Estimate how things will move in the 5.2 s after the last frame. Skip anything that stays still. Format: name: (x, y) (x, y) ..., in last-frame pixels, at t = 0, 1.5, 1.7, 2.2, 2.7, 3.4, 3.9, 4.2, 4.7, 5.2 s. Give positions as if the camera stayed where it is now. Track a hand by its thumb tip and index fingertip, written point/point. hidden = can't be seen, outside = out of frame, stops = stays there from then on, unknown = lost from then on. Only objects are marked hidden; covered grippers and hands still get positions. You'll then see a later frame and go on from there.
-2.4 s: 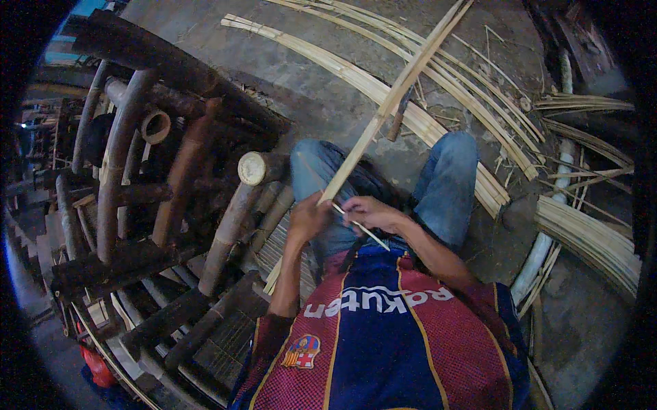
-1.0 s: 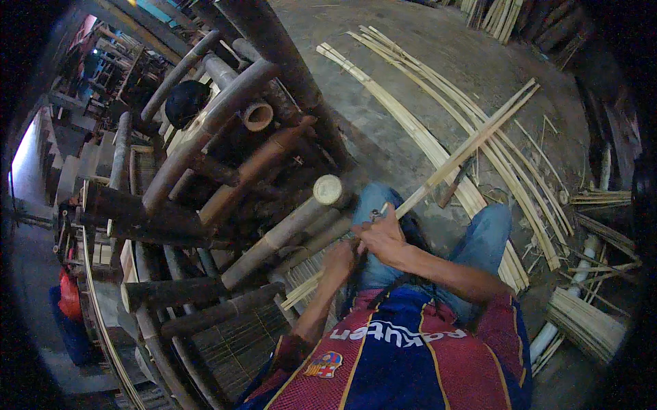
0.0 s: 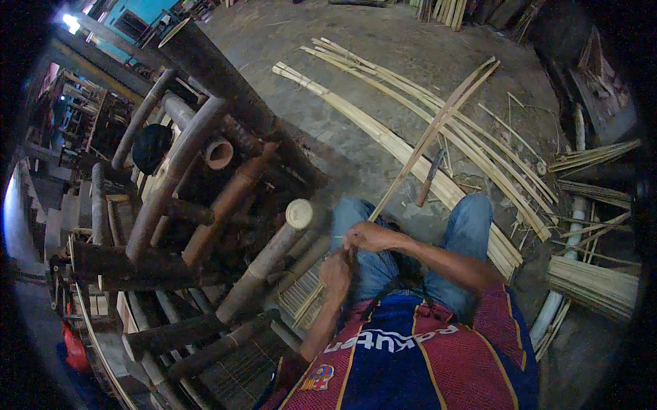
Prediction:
bundle of long bamboo slats: (421, 150) (416, 167) (414, 166) (414, 170) (409, 175) stops
left hand: (350, 253)/(345, 254) (351, 257)/(333, 243) (351, 255)/(335, 242) (343, 264)/(333, 253) (342, 263)/(339, 252) (342, 258)/(340, 270) (342, 258)/(341, 271) (343, 258)/(340, 271) (342, 258)/(337, 269) (345, 258)/(337, 266)
right hand: (348, 243)/(350, 247) (343, 233)/(345, 229) (355, 243)/(361, 242) (364, 248)/(365, 246) (356, 241)/(358, 241) (353, 239)/(354, 238) (352, 242)/(355, 241) (351, 246)/(354, 245) (354, 241)/(360, 242) (352, 239)/(359, 244)

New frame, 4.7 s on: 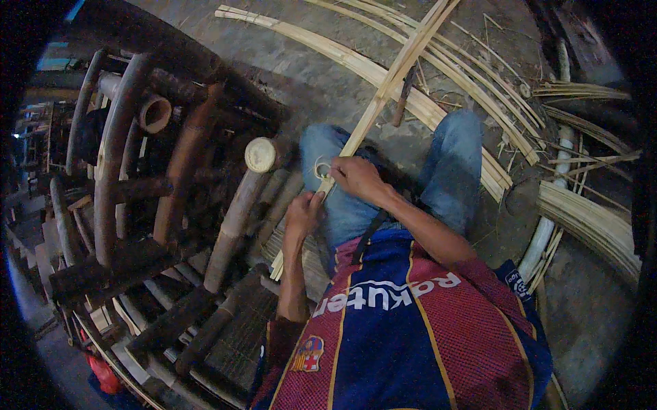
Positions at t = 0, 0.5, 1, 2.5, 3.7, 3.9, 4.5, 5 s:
bundle of long bamboo slats: (384, 91) (383, 96) (383, 93) (379, 97) (379, 103) (378, 104) (378, 105) (385, 95)
left hand: (320, 194)/(317, 207) (323, 194)/(316, 205) (321, 196)/(317, 204) (321, 195)/(318, 207) (325, 195)/(318, 208) (323, 195)/(317, 208) (333, 200)/(320, 204) (331, 202)/(318, 202)
right hand: (330, 174)/(337, 173) (328, 172)/(336, 175) (329, 177)/(334, 177) (331, 182)/(330, 173) (331, 184)/(335, 181) (329, 187)/(332, 184) (332, 182)/(335, 179) (334, 175)/(331, 165)

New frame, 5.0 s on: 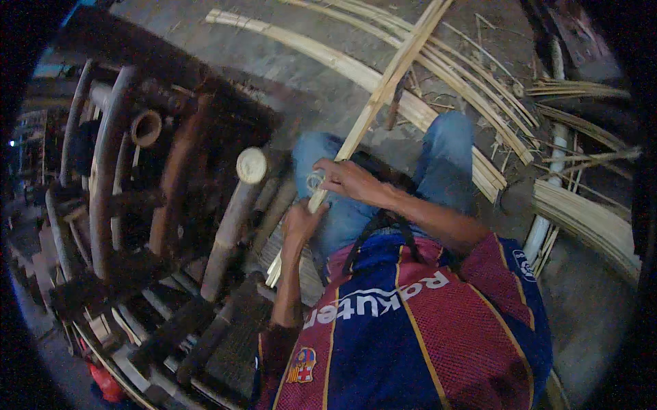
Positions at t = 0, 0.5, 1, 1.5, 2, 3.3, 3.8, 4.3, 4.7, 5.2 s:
bundle of long bamboo slats: (378, 98) (383, 106) (374, 97) (358, 123) (371, 127) (363, 138) (358, 139) (346, 128) (345, 113) (274, 115)
thin bamboo tying strip: (315, 181) (321, 186) (310, 203) (301, 229) (282, 256) hidden hidden (246, 305) (196, 299) (59, 307)
left hand: (324, 207)/(311, 207) (327, 213)/(320, 211) (321, 228)/(310, 226) (311, 255)/(297, 255) (254, 257)/(249, 257) (368, 141)/(354, 138) (363, 145)/(352, 148) (343, 148)/(332, 151) (347, 124)/(336, 119) (279, 134)/(259, 117)
right hand: (327, 180)/(323, 170) (390, 95)/(373, 101) (363, 100)/(354, 107) (340, 126)/(336, 135) (370, 127)/(352, 134) (356, 161)/(346, 163) (345, 168)/(341, 163) (363, 158)/(359, 161) (426, 107)/(424, 102) (443, 90)/(465, 67)

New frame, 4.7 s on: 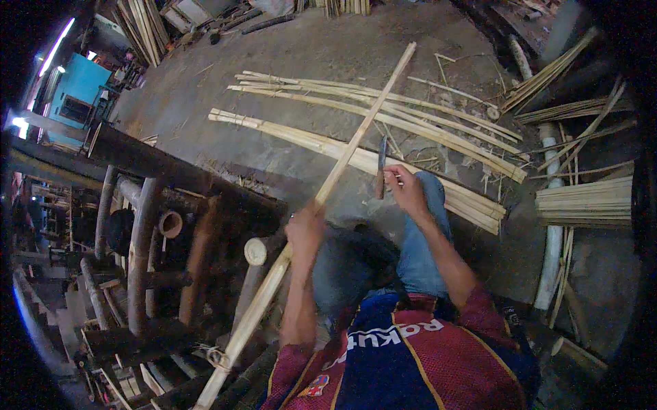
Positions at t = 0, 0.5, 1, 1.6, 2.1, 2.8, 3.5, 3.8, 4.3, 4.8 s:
bundle of long bamboo slats: (320, 201) (254, 219) (232, 223) (254, 233) (246, 230) (255, 227) (254, 239) (252, 259) (260, 247) (352, 190)
thin bamboo tying strip: (216, 357) (101, 340) (82, 273) (75, 231) (74, 196) hidden hidden hidden hidden hidden
left hand: (323, 210)/(314, 207) (259, 232)/(244, 221) (218, 241)/(199, 224) (252, 231)/(262, 214) (242, 225)/(252, 212) (260, 221)/(268, 213) (226, 228)/(240, 214) (202, 247)/(218, 229) (126, 231)/(144, 191) (305, 152)/(327, 152)
right hand: (390, 174)/(388, 169) (400, 154)/(410, 126) (406, 163)/(419, 169) (363, 249)/(376, 257) (334, 253)/(340, 256) (331, 248)/(338, 241) (329, 261)/(336, 256) (332, 284)/(338, 272) (378, 276)/(389, 274) (392, 238)/(407, 218)

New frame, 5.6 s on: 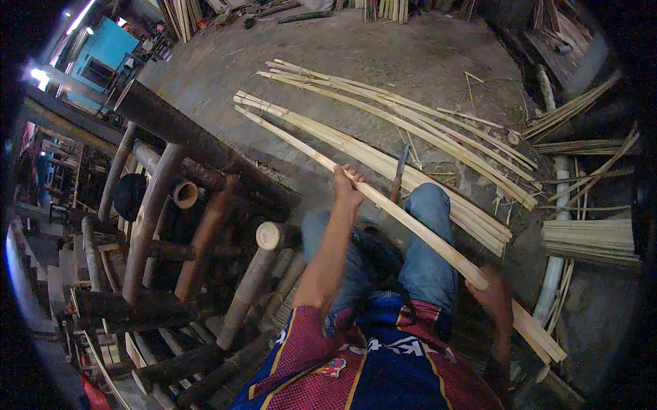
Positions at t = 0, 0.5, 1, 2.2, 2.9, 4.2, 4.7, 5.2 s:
bundle of long bamboo slats: (376, 197) (394, 176) (411, 154) (386, 179) (370, 186) hidden hidden (361, 173)
left hand: (330, 167)/(345, 168) (333, 202)/(328, 200) (339, 215)/(334, 214) stops
right hand: (467, 284)/(479, 273) (464, 254)/(475, 241) (468, 210)/(477, 201) (439, 211)/(439, 209) (439, 216)/(439, 214) unknown

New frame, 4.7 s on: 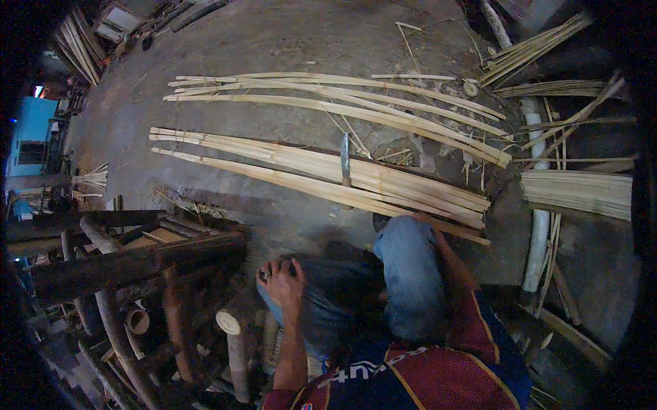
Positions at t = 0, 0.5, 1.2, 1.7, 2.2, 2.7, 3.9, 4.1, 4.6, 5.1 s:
bundle of curved bamboo slats: (347, 80) (347, 80) (335, 74) (324, 78) (302, 86) (313, 242) (334, 298) (326, 298) (339, 305) (330, 302)
left hand: (294, 262)/(289, 264) (291, 265)/(286, 265) (296, 253)/(288, 250) (301, 263)/(294, 268) (298, 259)/(295, 261) (296, 265)/(290, 264) (342, 253)/(346, 249) (344, 251)/(347, 246) stops

